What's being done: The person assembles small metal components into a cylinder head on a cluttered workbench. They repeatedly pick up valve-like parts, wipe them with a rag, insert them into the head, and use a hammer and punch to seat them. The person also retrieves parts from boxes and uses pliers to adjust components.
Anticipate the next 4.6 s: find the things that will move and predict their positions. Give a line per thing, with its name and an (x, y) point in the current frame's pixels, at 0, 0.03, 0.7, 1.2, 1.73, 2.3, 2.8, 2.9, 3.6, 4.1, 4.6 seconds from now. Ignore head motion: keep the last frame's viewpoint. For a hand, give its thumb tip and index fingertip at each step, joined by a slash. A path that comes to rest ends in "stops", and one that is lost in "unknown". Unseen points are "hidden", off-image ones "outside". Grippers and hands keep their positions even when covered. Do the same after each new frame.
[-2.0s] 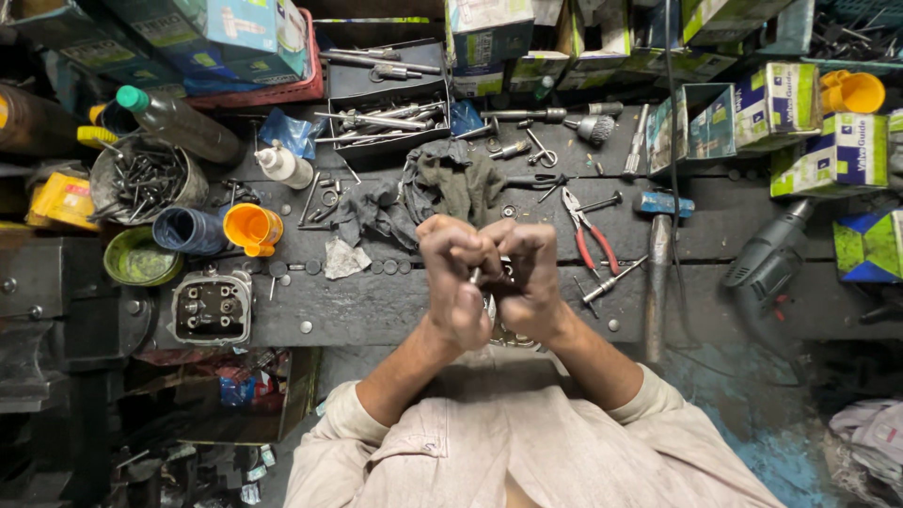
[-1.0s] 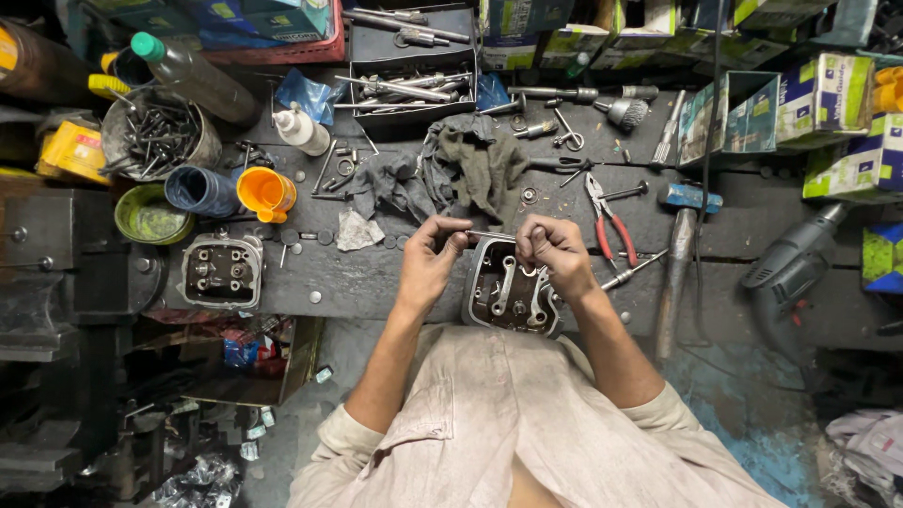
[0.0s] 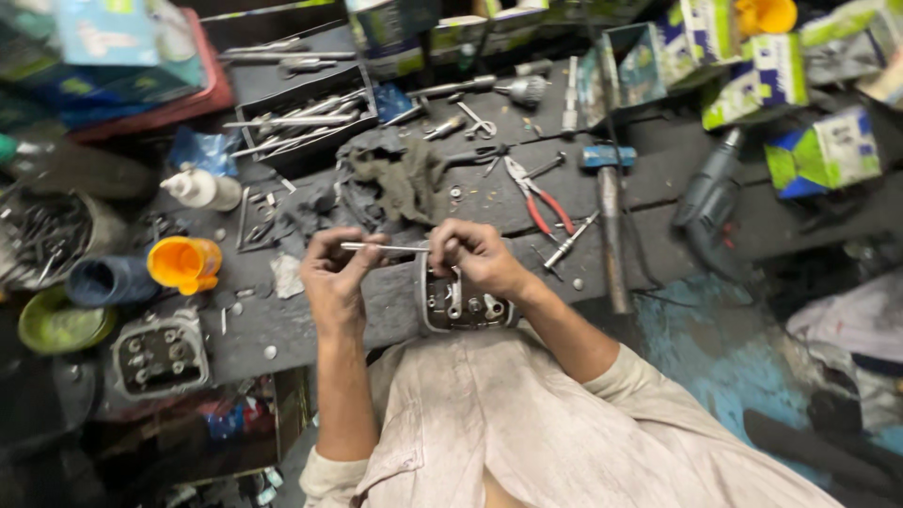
thin steel engine valve: (395, 248) (398, 247) (397, 240) hidden hidden (512, 89) (493, 164) (486, 201) hidden hidden hidden
small metal valve guide: (356, 246) (360, 244) (361, 225) (431, 263) (382, 268) (352, 271) hidden hidden hidden (467, 260) (467, 260)
left hand: (388, 247)/(378, 237) (388, 248)/(376, 235) (378, 234)/(381, 222) (429, 292)/(452, 232) (297, 357)/(298, 341) (380, 268)/(370, 254) (398, 281)/(393, 247) (423, 282)/(418, 259) (459, 260)/(473, 252) (438, 240)/(438, 222) (414, 265)/(414, 255)
right hand: (446, 246)/(440, 260) (441, 249)/(437, 262) (422, 267)/(418, 269) (451, 232)/(476, 223) (485, 161)/(478, 143) (518, 98)/(519, 84) (514, 152)/(509, 141) (501, 199)/(490, 188) (564, 228)/(557, 221) (535, 243)/(530, 231) (487, 252)/(481, 220)

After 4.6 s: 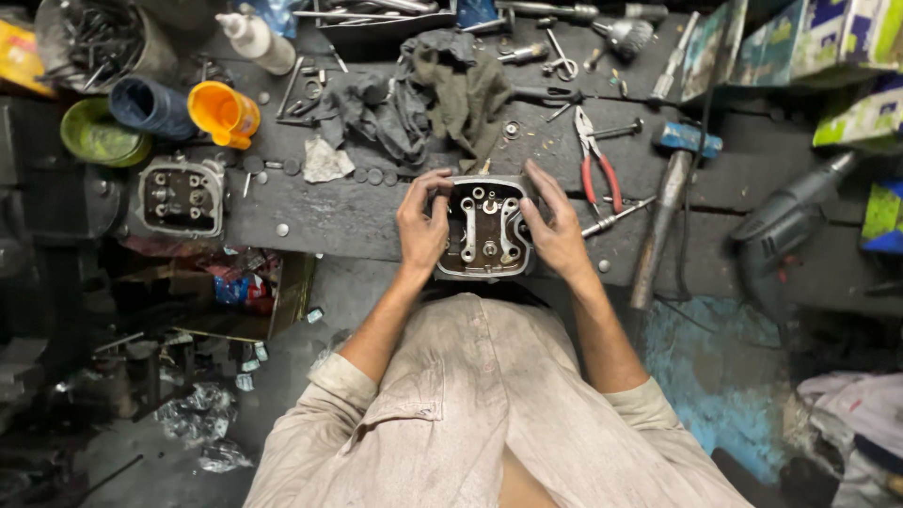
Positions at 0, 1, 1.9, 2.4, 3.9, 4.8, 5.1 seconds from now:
dirty olive-grey rag bundle: (435, 102) (435, 102) (276, 149) (330, 128) stops
knurled steel punch: hidden hidden (424, 113) (424, 113) (418, 140) (472, 128) (494, 132)
left hand: (444, 191)/(447, 182) (453, 131)/(428, 82) (217, 129)/(207, 100) (395, 122)/(390, 92) (382, 101)/(413, 111) (459, 99)/(486, 96) (491, 119)/(513, 108)
right hand: (522, 202)/(527, 166) (543, 194)/(552, 176) (560, 177)/(563, 172) (543, 172)/(542, 167) (440, 206)/(450, 194) (545, 216)/(539, 210) (603, 216)/(597, 207)

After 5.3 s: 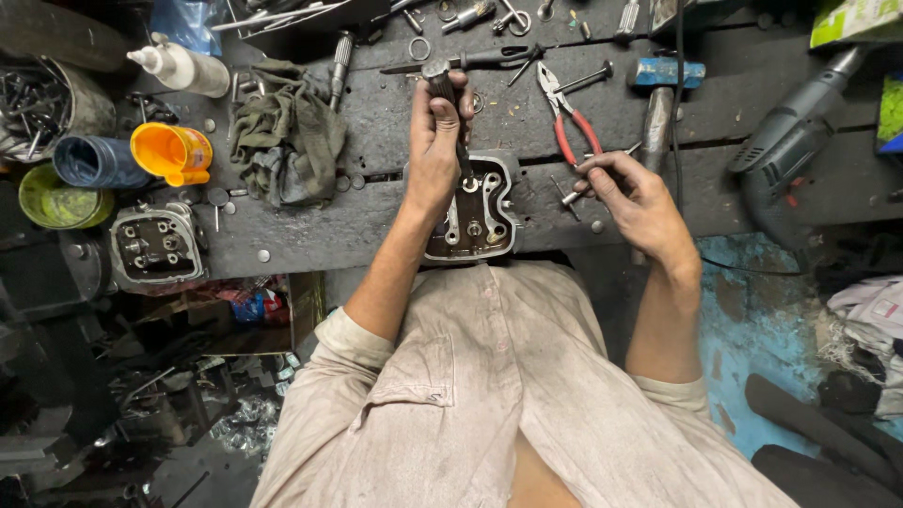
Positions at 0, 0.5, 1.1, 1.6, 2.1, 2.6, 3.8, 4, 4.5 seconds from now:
knurled steel punch: (450, 113) (459, 104) (473, 125) (475, 120) (470, 117) (475, 112) stops
blue-headed hammer: (656, 141) (656, 141) (654, 148) (651, 151) (681, 168) (627, 145) (608, 135) (605, 142) (634, 113)
left hand: (441, 98)/(464, 82) (461, 105)/(481, 83) (511, 115)/(480, 145) (513, 111)/(484, 143) (504, 110)/(476, 139) (510, 110)/(484, 139) (513, 111)/(485, 141) (515, 112)/(485, 142) (517, 100)/(490, 136)
right hand: (592, 175)/(582, 168) (582, 188)/(571, 181) (639, 123)/(646, 109) (639, 137)/(678, 107) (672, 137)/(669, 107) (612, 94)/(593, 50) (534, 59)/(527, 41) (531, 76)/(520, 61) (577, 16)/outside

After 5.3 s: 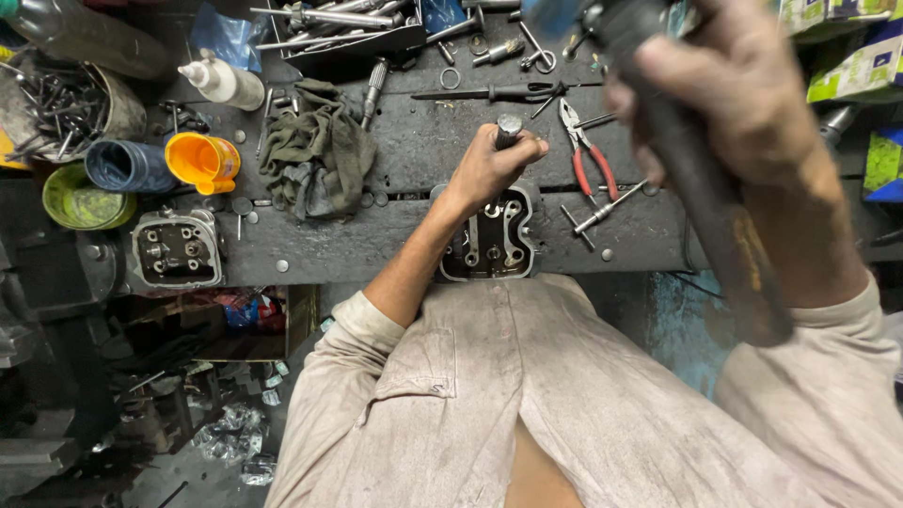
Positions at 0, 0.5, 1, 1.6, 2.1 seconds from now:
blue-headed hammer: (684, 148) (640, 200) (658, 114) (717, 126) (626, 210)
left hand: (543, 143)/(507, 168) (541, 149)/(519, 173) (540, 152)/(506, 171) (541, 159)/(508, 177) (535, 162)/(519, 181)
right hand: (656, 54)/(637, 17) (560, 125)/(552, 114) (653, 29)/(623, 14) (767, 25)/(698, 1) (563, 139)/(554, 154)

